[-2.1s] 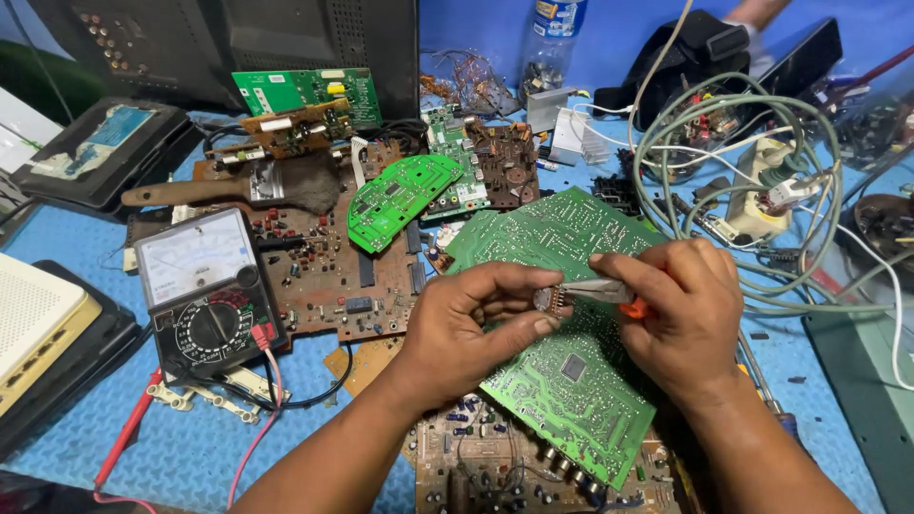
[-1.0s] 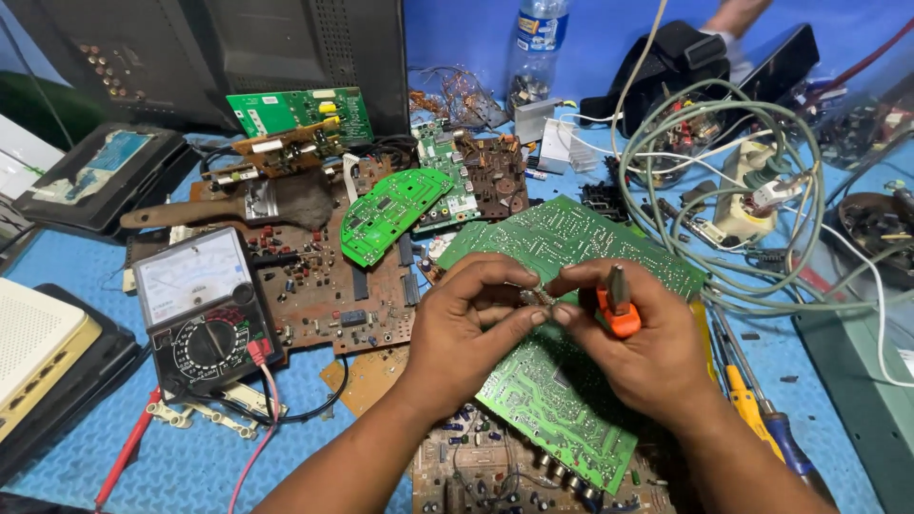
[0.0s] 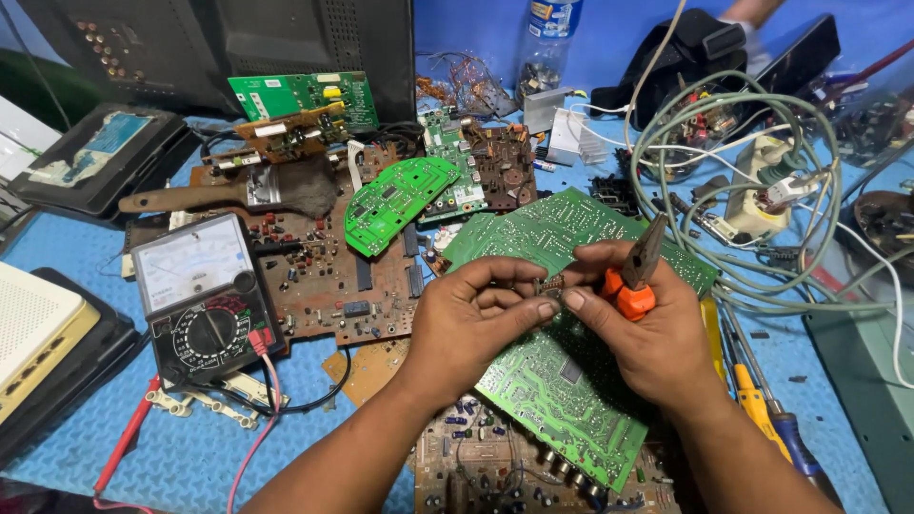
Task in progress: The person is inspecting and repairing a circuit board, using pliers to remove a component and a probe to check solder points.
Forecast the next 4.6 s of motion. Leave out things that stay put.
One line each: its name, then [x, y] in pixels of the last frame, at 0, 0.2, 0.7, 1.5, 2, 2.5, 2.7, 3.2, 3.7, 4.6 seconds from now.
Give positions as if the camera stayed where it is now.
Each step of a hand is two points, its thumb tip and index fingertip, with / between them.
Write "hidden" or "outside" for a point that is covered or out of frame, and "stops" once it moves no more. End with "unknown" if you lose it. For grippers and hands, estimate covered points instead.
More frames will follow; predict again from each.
orange-handled needle-nose pliers: [633, 287] [633, 287] [629, 296] [677, 278] [653, 277] [644, 275] [641, 279] [635, 282] [626, 290] [632, 295]
small metal potentiometer: [548, 288] [549, 289] [544, 291] [564, 266] [582, 257] [571, 248] [576, 248] [569, 246] [556, 260] [562, 262]
left hand: [551, 313]/[541, 277] [551, 312]/[543, 274] [553, 314]/[541, 276] [570, 287]/[560, 251] [590, 279]/[576, 243] [583, 271]/[568, 235] [588, 273]/[575, 234] [582, 267]/[572, 232] [572, 284]/[557, 247] [577, 287]/[562, 248]
right hand: [569, 299]/[578, 257] [570, 299]/[579, 256] [572, 314]/[570, 258] [643, 268]/[638, 223] [644, 277]/[620, 224] [629, 278]/[612, 221] [625, 289]/[612, 229] [621, 288]/[611, 222] [615, 298]/[603, 228] [619, 310]/[606, 241]

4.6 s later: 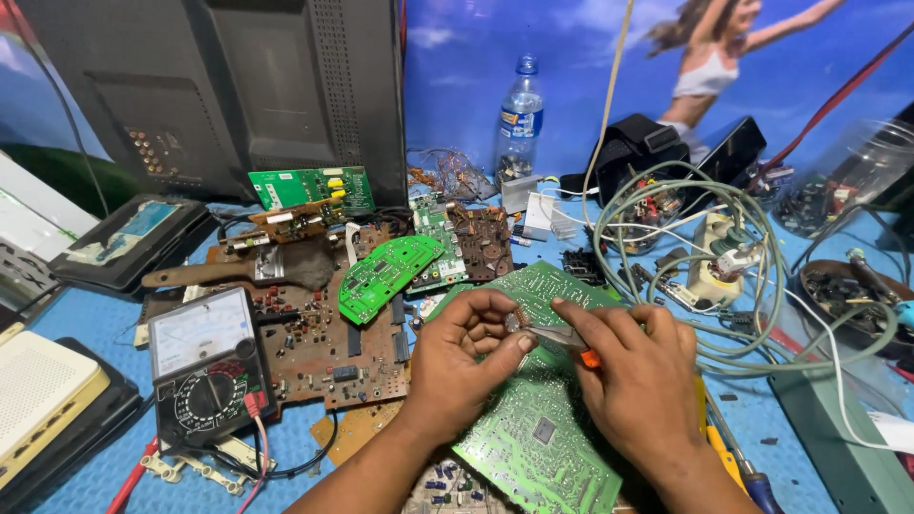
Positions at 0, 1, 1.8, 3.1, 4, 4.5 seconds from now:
orange-handled needle-nose pliers: [584, 351] [579, 361] [579, 367] [628, 345] stops
small metal potentiometer: [516, 321] [518, 324] [520, 330] [555, 342] [551, 344] [522, 319]
left hand: [529, 342]/[515, 309] [527, 345]/[522, 304] [528, 353]/[523, 315] [554, 362]/[541, 342] [553, 362]/[538, 343] [522, 342]/[516, 311]
right hand: [576, 366]/[557, 304] [557, 360]/[555, 334] [557, 368]/[551, 339] [574, 345]/[575, 325] [566, 353]/[570, 328] [587, 334]/[589, 298]

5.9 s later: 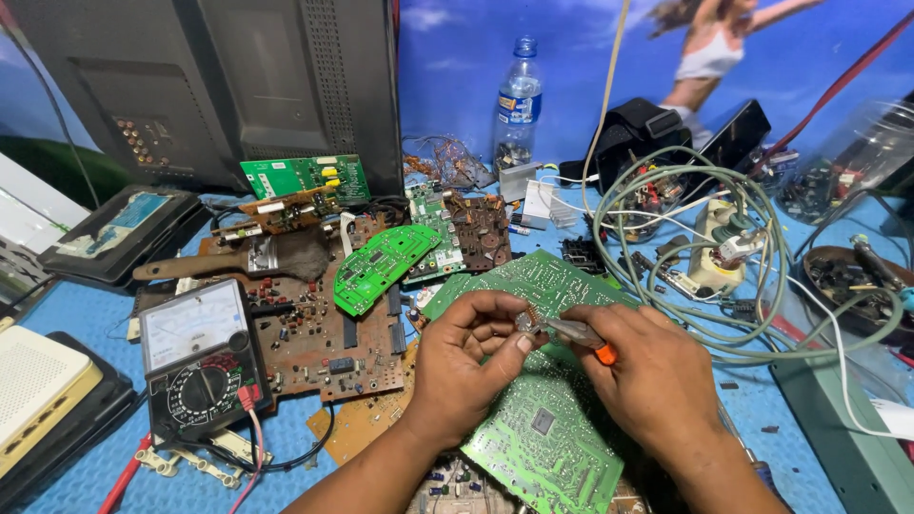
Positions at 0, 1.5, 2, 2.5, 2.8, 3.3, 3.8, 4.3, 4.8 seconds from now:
orange-handled needle-nose pliers: [597, 346] [609, 336] [598, 340] [595, 341] [591, 344] [588, 342] [642, 336] [630, 344] [618, 348]
small metal potentiometer: [527, 321] [534, 320] [536, 324] [537, 325] [538, 326] [532, 325] [536, 313] [554, 326] [546, 322]
left hand: [526, 340]/[522, 310] [539, 345]/[536, 301] [542, 348]/[538, 305] [545, 353]/[538, 308] [544, 351]/[539, 308] [541, 349]/[532, 312] [533, 335]/[538, 295] [550, 357]/[549, 313] [537, 344]/[533, 313]
right hand: [574, 347]/[569, 318] [584, 334]/[580, 285] [580, 344]/[569, 292] [574, 349]/[572, 305] [576, 348]/[556, 302] [579, 348]/[553, 304] [582, 330]/[593, 281] [574, 330]/[574, 316] [561, 342]/[566, 304]

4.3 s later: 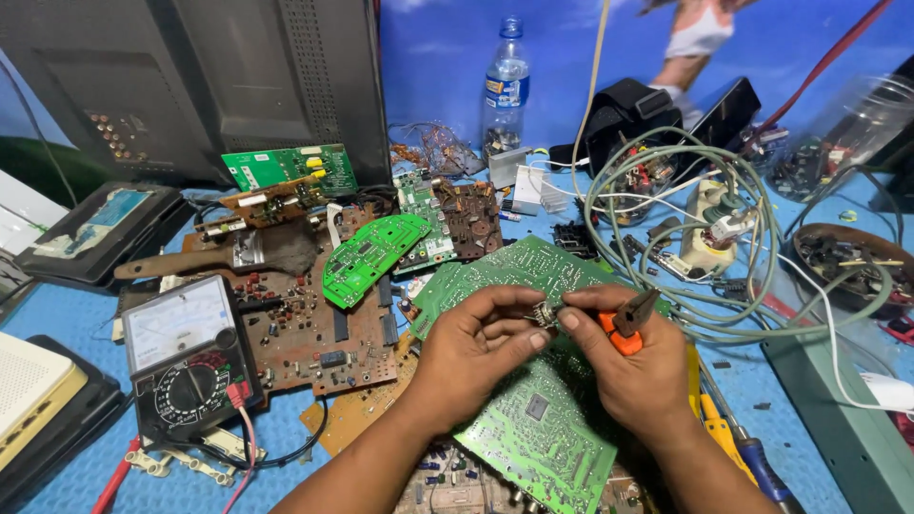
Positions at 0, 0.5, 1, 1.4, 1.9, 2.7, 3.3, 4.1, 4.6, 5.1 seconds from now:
orange-handled needle-nose pliers: [624, 328] [612, 333] [612, 332] [612, 330] [615, 316] [561, 366] stops
small metal potentiometer: [547, 313] [538, 309] [542, 311] [542, 314] [528, 302] [498, 276] [507, 285] [511, 293] stops
left hand: [544, 344]/[542, 300] [530, 331]/[525, 300] [532, 332]/[529, 303] [537, 337]/[533, 299] [527, 327]/[532, 288] [488, 288]/[506, 257] [498, 296]/[518, 266] [519, 315]/[530, 276] stops
right hand: [568, 316]/[567, 302] [555, 329]/[558, 290] [549, 331]/[561, 306] [550, 333]/[560, 308] [563, 333]/[591, 293] [547, 371]/[514, 362] [546, 363]/[514, 367] [528, 380]/[523, 382] [524, 378]/[522, 380] [524, 374]/[522, 376]

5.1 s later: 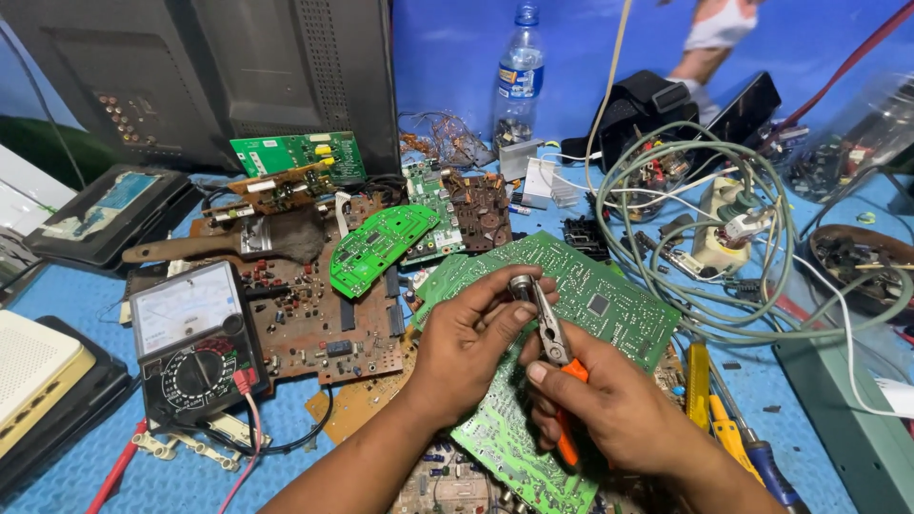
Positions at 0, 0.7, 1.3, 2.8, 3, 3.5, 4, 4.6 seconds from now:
orange-handled needle-nose pliers: [564, 367] [600, 334] [578, 351] [582, 356] [579, 355] [563, 358] [563, 356] [714, 312]
small metal potentiometer: [521, 287] [500, 268] [517, 281] [518, 286] [512, 285] [502, 289] [500, 289] [507, 284]
left hand: [528, 309]/[539, 271] [514, 292]/[512, 252] [528, 307]/[526, 266] [525, 308]/[531, 268] [534, 316]/[527, 268] [520, 300]/[516, 275] [514, 301]/[514, 278] [511, 295]/[509, 258]
right hand: [531, 369]/[529, 371] [576, 350]/[557, 300] [554, 363]/[543, 357] [552, 370]/[539, 318] [545, 367]/[533, 312] [539, 367]/[540, 346] [539, 368]/[538, 346] [685, 325]/[701, 309]

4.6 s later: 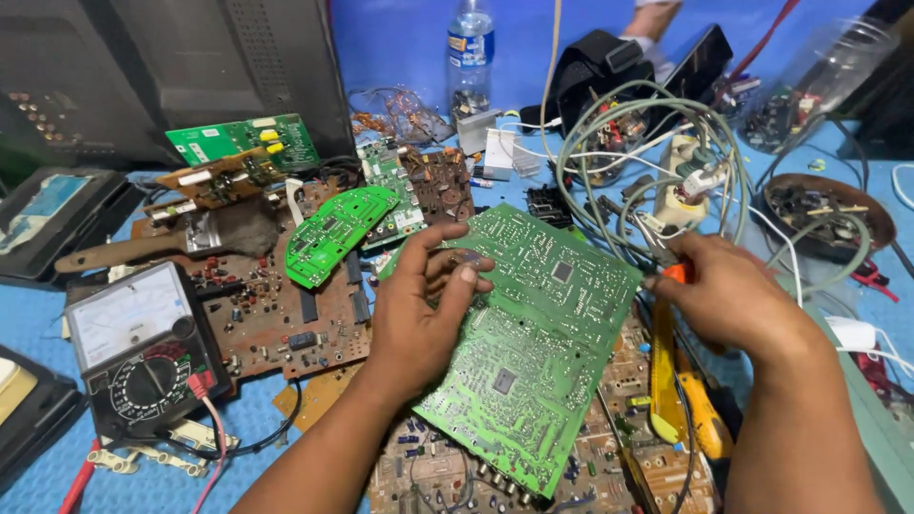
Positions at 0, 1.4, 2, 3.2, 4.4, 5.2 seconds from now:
orange-handled needle-nose pliers: [676, 268] hidden hidden hidden [694, 333] hidden
small metal potentiometer: [466, 260] hidden hidden [675, 233] hidden [641, 350]
large green circuit board: [513, 333] [501, 329] [504, 326] [523, 321] [532, 315] [493, 249]
left hand: [470, 271]/[466, 233] [439, 331]/[402, 343] [437, 406]/[415, 381] [456, 403]/[431, 344] [410, 370]/[409, 334] [369, 297]/[341, 286]
right hand: [649, 284]/[663, 267] [579, 263]/[590, 258] [550, 306]/[564, 285] [654, 236]/[665, 202] [705, 344]/[702, 328] [652, 355]/[636, 337]

